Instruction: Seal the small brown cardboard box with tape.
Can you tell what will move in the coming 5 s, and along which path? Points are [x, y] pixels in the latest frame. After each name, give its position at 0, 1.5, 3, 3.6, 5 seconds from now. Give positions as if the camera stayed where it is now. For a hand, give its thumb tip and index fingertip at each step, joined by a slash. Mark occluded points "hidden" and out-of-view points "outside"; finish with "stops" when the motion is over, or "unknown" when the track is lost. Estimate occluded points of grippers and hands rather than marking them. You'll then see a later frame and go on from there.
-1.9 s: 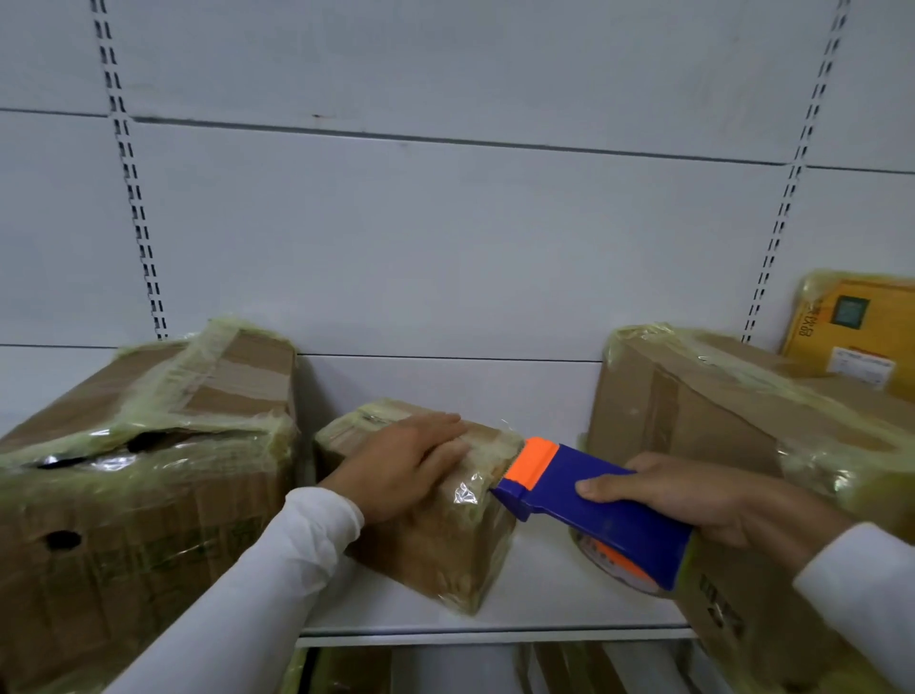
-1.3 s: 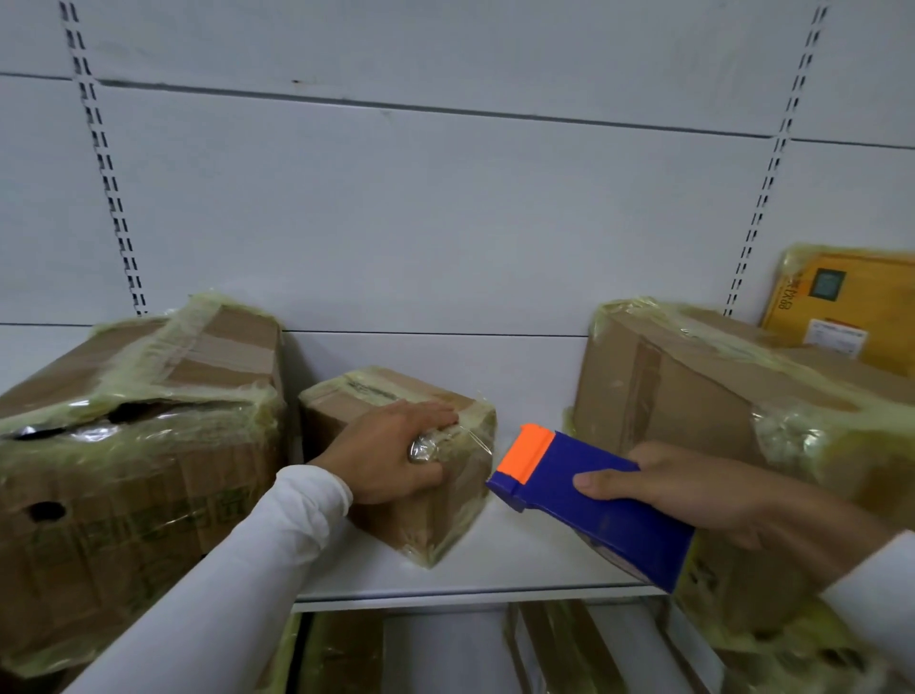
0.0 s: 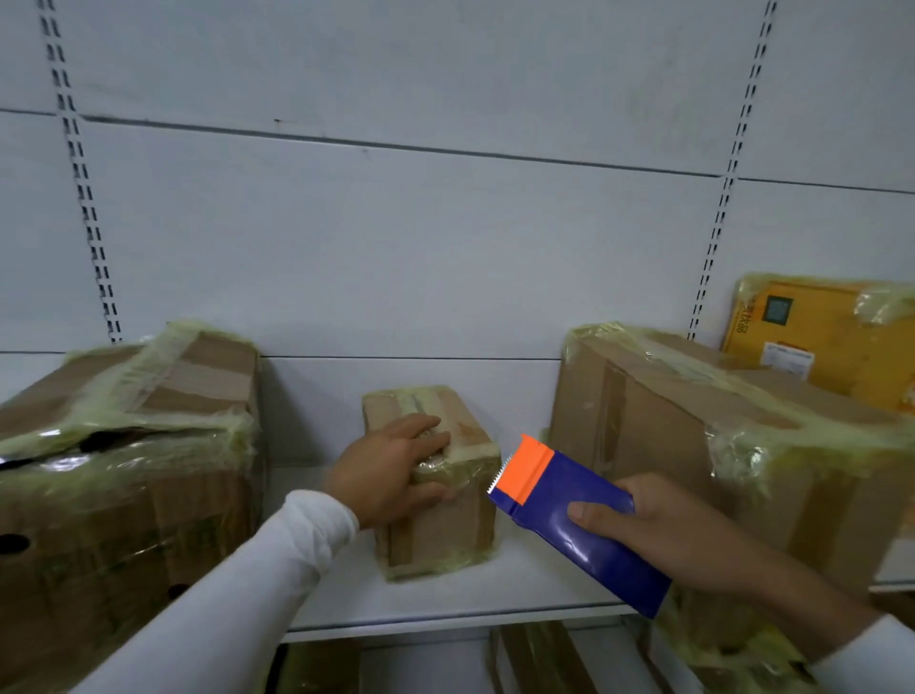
blue and orange tape dispenser: [579, 521] [552, 469] [514, 471] [520, 490] [592, 538]
small brown cardboard box: [432, 484] [419, 483] [426, 466] [422, 485] [406, 497]
left hand: [457, 491]/[452, 427] [338, 455]/[349, 463] [409, 472]/[402, 406] [411, 482]/[424, 439] [455, 487]/[470, 452]
right hand: [568, 501]/[599, 535] [538, 460]/[559, 476] [498, 463]/[523, 483] [504, 481]/[534, 501] [565, 527]/[621, 543]

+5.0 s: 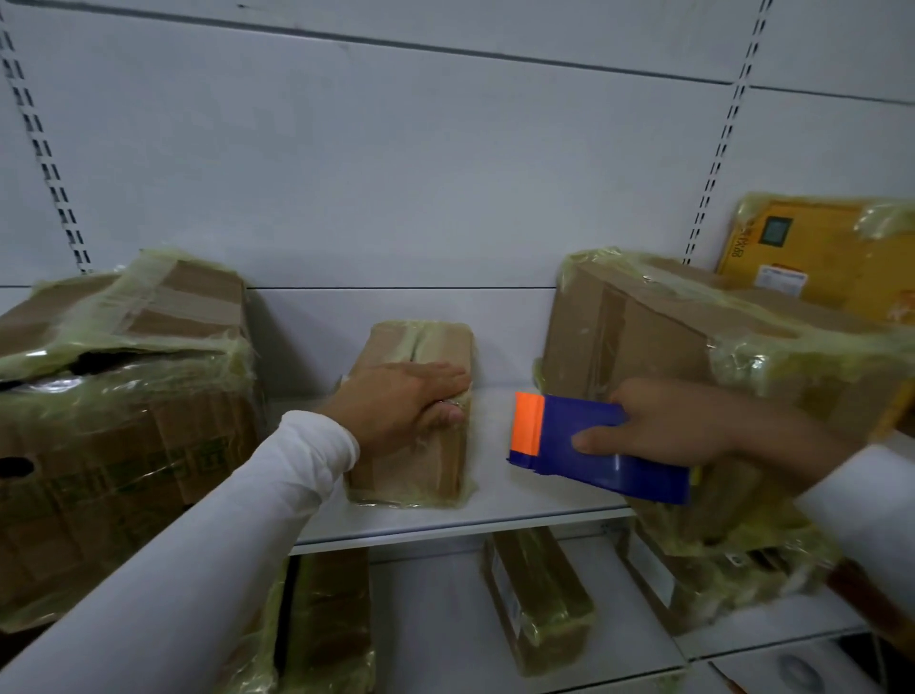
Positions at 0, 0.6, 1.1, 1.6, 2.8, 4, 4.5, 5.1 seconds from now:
blue and orange tape dispenser: [593, 446] [542, 401] [575, 363] [574, 351] [503, 369] [522, 378] [518, 383] [549, 396]
small brown cardboard box: [410, 418] [405, 415] [474, 410] [465, 414] [431, 408] [431, 408] [431, 408] [437, 404]
left hand: [459, 407]/[471, 375] [469, 430]/[444, 369] [439, 417]/[447, 361] [417, 367]/[424, 353] [406, 335]/[433, 338] [363, 393]/[361, 418] [395, 394]/[397, 364] [413, 399]/[403, 344]
right hand: [568, 438]/[620, 450] [525, 390]/[567, 418] [571, 349]/[611, 383] [570, 339]/[601, 378] [515, 381]/[514, 373] [509, 369]/[533, 382] [506, 379]/[528, 394] [541, 393]/[566, 409]

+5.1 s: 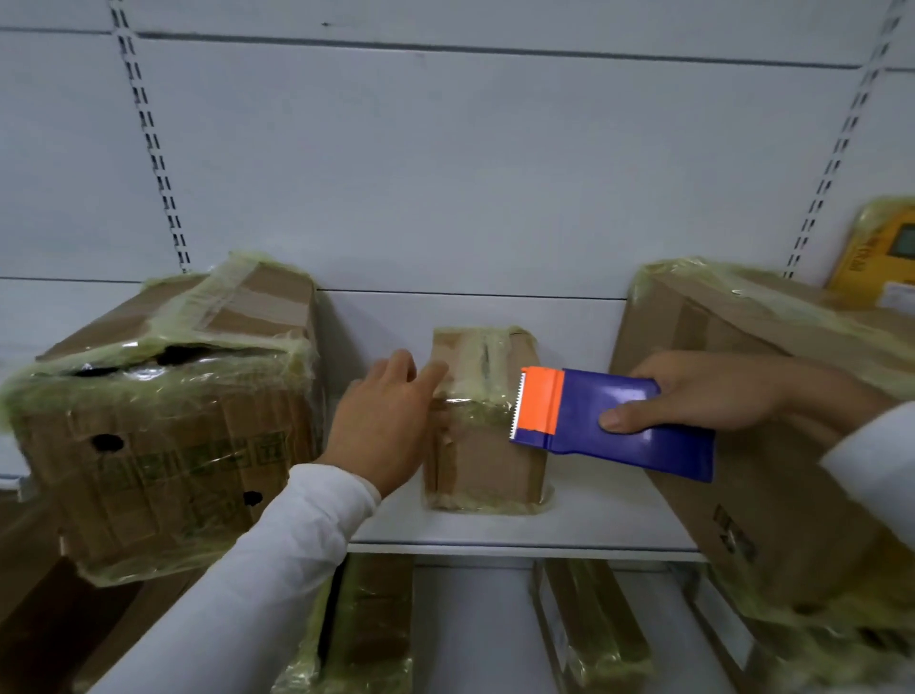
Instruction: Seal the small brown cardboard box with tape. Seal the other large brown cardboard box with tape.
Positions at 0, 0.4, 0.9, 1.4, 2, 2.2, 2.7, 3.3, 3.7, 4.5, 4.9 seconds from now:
blue and orange tape dispenser: [610, 421] [588, 424] [665, 432] [610, 441] [580, 425] [584, 418] [592, 396] [613, 365] [390, 315] [364, 315] [351, 304]
small brown cardboard box: [483, 422] [477, 414] [445, 425] [426, 419] [422, 418] [427, 414] [447, 414] [490, 423] stops
large printed cardboard box with holes: [172, 415] [172, 415] [172, 415] [172, 415] [172, 415] [172, 415] [172, 415] [172, 415] [172, 415] [177, 427] [183, 430]
left hand: [463, 410]/[458, 353] [487, 414]/[511, 375] [465, 418]/[485, 386] [471, 423]/[479, 380] [508, 427]/[460, 397] [498, 409]/[467, 395] [517, 426]/[482, 383] [541, 411]/[500, 342] [218, 382]/[211, 293] [149, 411]/[176, 347] [111, 397]/[157, 346]
right hand: [601, 418]/[629, 436] [581, 426]/[595, 439] [650, 430]/[679, 447] [580, 437]/[630, 448] [562, 416]/[610, 437] [574, 413]/[608, 438] [580, 388]/[606, 417] [606, 354]/[631, 392] [366, 307]/[437, 346] [346, 307]/[397, 347] [331, 292]/[384, 336]

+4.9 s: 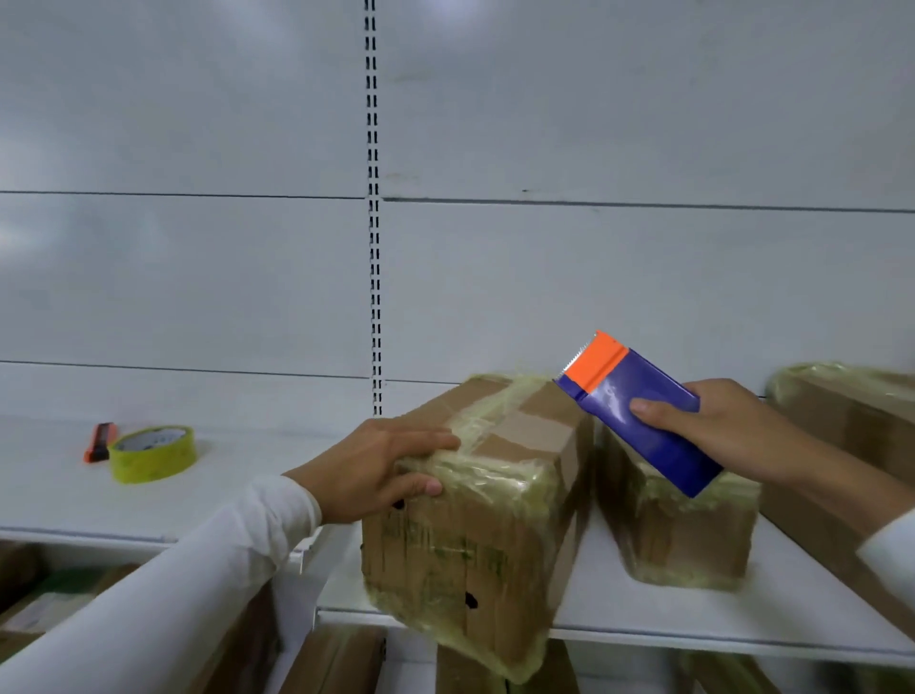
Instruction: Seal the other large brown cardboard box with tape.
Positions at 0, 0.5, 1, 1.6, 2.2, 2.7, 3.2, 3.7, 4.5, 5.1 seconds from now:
blue and orange tape dispenser: [639, 411] [582, 423] [611, 402] [557, 400] [517, 398] [521, 394] [601, 377] [596, 388] [591, 394] [559, 394]
large printed cardboard box with holes: [479, 512] [444, 498] [490, 507] [498, 505] [498, 505] [498, 505] [498, 505] [498, 505] [497, 496] [474, 498]
left hand: [443, 482]/[460, 440] [394, 416]/[404, 399] [403, 475]/[430, 414] [447, 383]/[453, 363] [440, 371]/[457, 381] [383, 362]/[390, 368] [349, 378]/[355, 390] [368, 411]/[369, 424] [353, 431]/[394, 398] [433, 430]/[433, 398]
right hand: [632, 402]/[662, 437] [570, 417]/[605, 451] [605, 395]/[635, 431] [551, 410]/[570, 414] [521, 405]/[536, 410] [534, 391]/[548, 402] [584, 369]/[608, 385] [573, 387]/[605, 405] [571, 393]/[602, 409] [533, 389]/[565, 408]

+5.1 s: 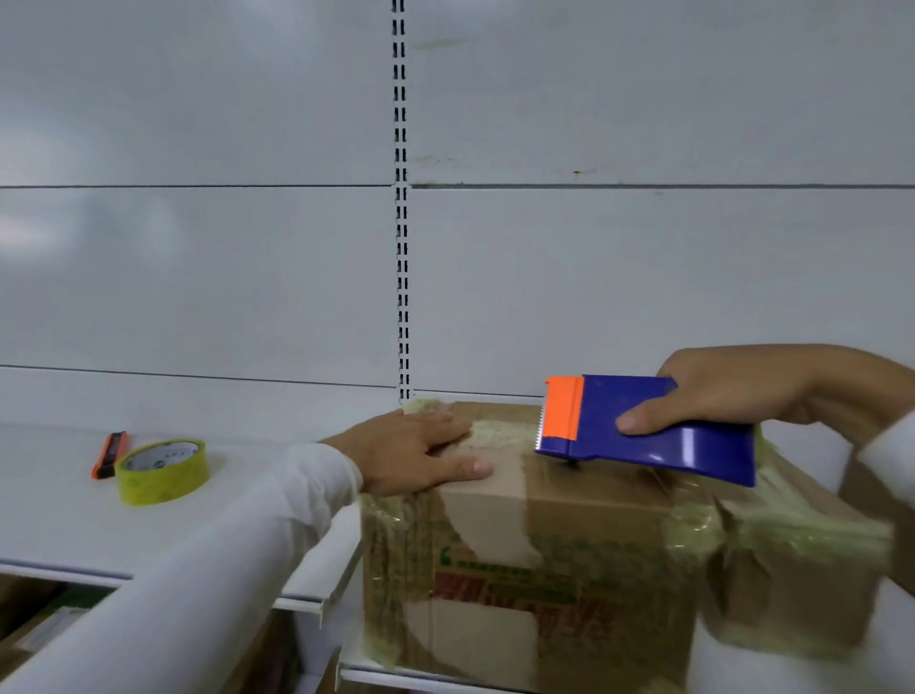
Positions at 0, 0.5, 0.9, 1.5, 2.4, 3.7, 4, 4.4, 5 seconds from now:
blue and orange tape dispenser: [643, 426] [613, 429] [804, 468] [799, 506] [888, 624] outside outside outside [729, 591]
large printed cardboard box with holes: [529, 551] [505, 544] [513, 541] [516, 548] [538, 558] [580, 607] [569, 583] [565, 581] [548, 575]
left hand: [477, 465]/[472, 418] [493, 445]/[494, 412] [500, 451]/[513, 416] [595, 475]/[587, 432] [707, 554]/[710, 484] [649, 581]/[620, 510] [640, 574]/[611, 484] [601, 598]/[603, 430] [526, 501]/[541, 467]
right hand: [612, 421]/[647, 442] [586, 423]/[627, 439] [790, 464]/[828, 511] [783, 489]/[800, 540] [851, 599]/[883, 640] [910, 624]/outside [910, 635]/outside [911, 643]/outside [739, 619]/[736, 598]

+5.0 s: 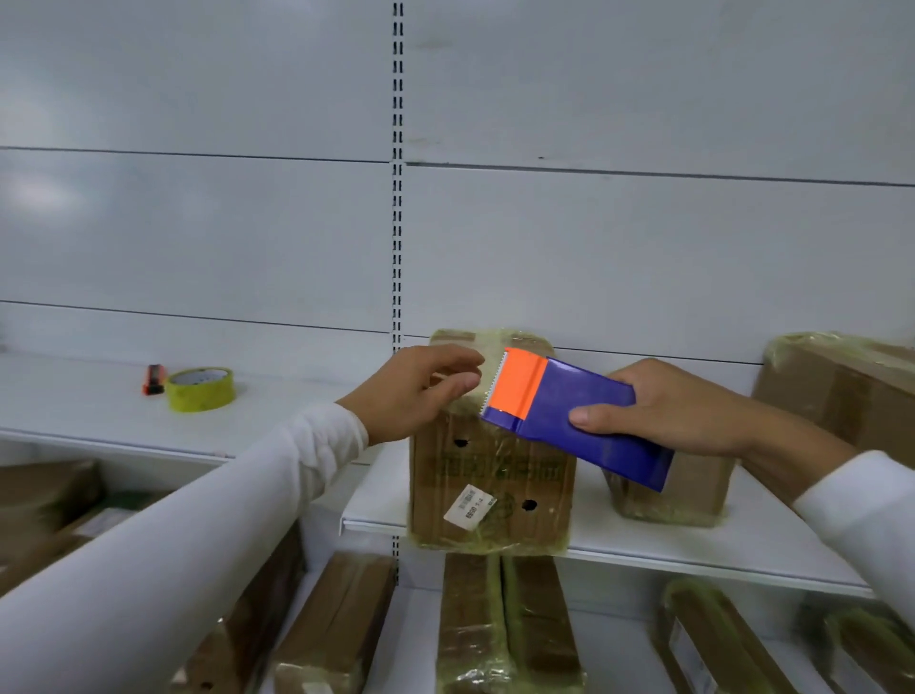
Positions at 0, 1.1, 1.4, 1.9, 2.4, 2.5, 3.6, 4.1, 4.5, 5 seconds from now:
blue and orange tape dispenser: [576, 415] [563, 391] [558, 392] [556, 394] [550, 396] [549, 398] [618, 414] [644, 430] [646, 435] [640, 428]
large printed cardboard box with holes: [492, 446] [492, 446] [492, 446] [488, 438] [489, 437] [487, 437] [482, 435] [482, 438] [485, 437] [472, 432]
left hand: [470, 378]/[483, 361] [382, 385]/[387, 398] [408, 392]/[400, 399] [435, 395]/[439, 369] [456, 403]/[468, 369] [451, 402]/[466, 375] [509, 408]/[509, 381] [511, 409]/[501, 390] [541, 425]/[547, 353] [543, 415]/[550, 383]
right hand: [568, 415]/[589, 429] [540, 388]/[579, 398] [539, 384]/[575, 402] [537, 384]/[572, 403] [527, 387]/[563, 405] [529, 390]/[565, 406] [603, 409]/[634, 429] [639, 431]/[670, 450] [641, 435]/[648, 448] [643, 428]/[662, 446]

